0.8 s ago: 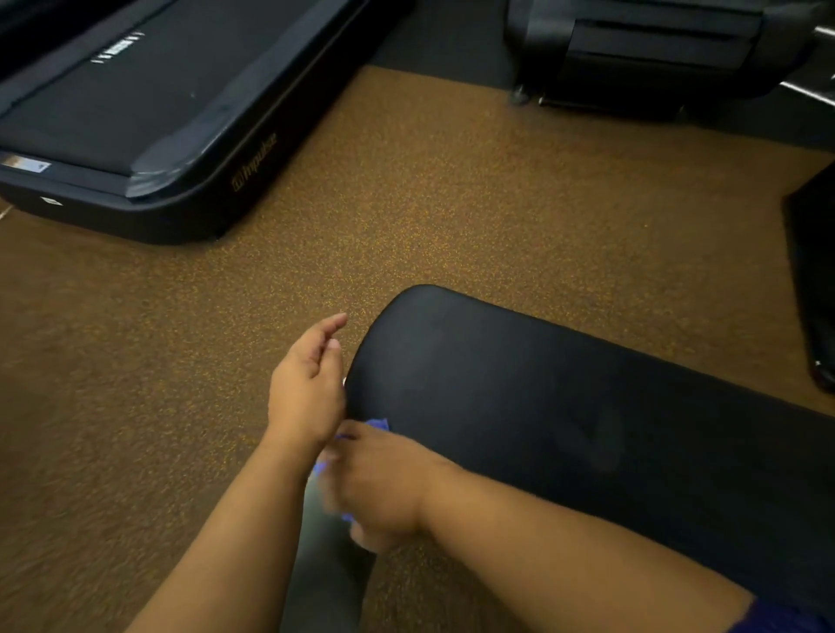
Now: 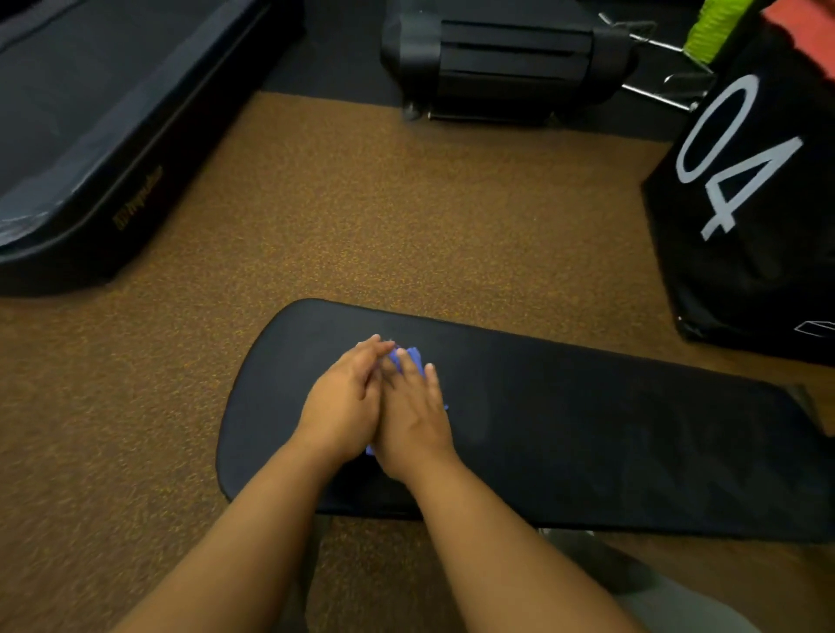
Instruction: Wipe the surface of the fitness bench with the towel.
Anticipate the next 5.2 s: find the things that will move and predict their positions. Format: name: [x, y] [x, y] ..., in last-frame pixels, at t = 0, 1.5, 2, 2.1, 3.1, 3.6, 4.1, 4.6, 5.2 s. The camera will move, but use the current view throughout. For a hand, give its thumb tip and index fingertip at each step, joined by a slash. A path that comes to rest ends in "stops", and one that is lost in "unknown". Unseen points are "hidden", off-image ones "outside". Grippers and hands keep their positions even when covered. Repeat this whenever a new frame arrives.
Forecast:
blue towel: [406, 392] [579, 432] [809, 487] [799, 487] [645, 398] [592, 364] [780, 446] [494, 499] [633, 504]
left hand: [376, 367]/[393, 337] [558, 384]/[564, 357] [590, 398]/[583, 371] [615, 405]/[609, 377] [600, 393]/[607, 359] [544, 360]/[553, 330] [553, 383]/[569, 363] [529, 388]/[548, 366] [463, 385]/[477, 362]
right hand: [368, 422]/[368, 348] [551, 466]/[533, 411] [792, 497]/[800, 450] [764, 480]/[787, 440] [638, 415]/[622, 367] [568, 375]/[569, 336] [762, 457]/[770, 409] [483, 540]/[451, 499] [639, 529]/[588, 503]

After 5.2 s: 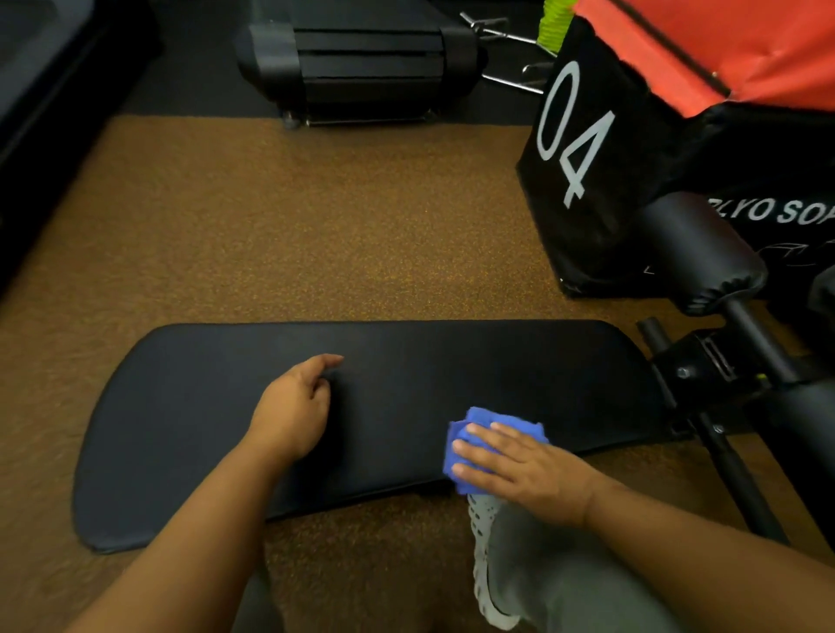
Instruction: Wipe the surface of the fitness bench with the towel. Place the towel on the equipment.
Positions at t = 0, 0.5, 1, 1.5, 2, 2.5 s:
blue towel: [493, 448] [260, 497] [539, 443] outside outside outside
left hand: [322, 377]/[337, 353] [251, 392]/[273, 364] [460, 417]/[475, 362] outside/[801, 454] outside outside
right hand: [500, 468]/[457, 457] [251, 533]/[210, 509] [546, 430]/[538, 395] outside outside outside

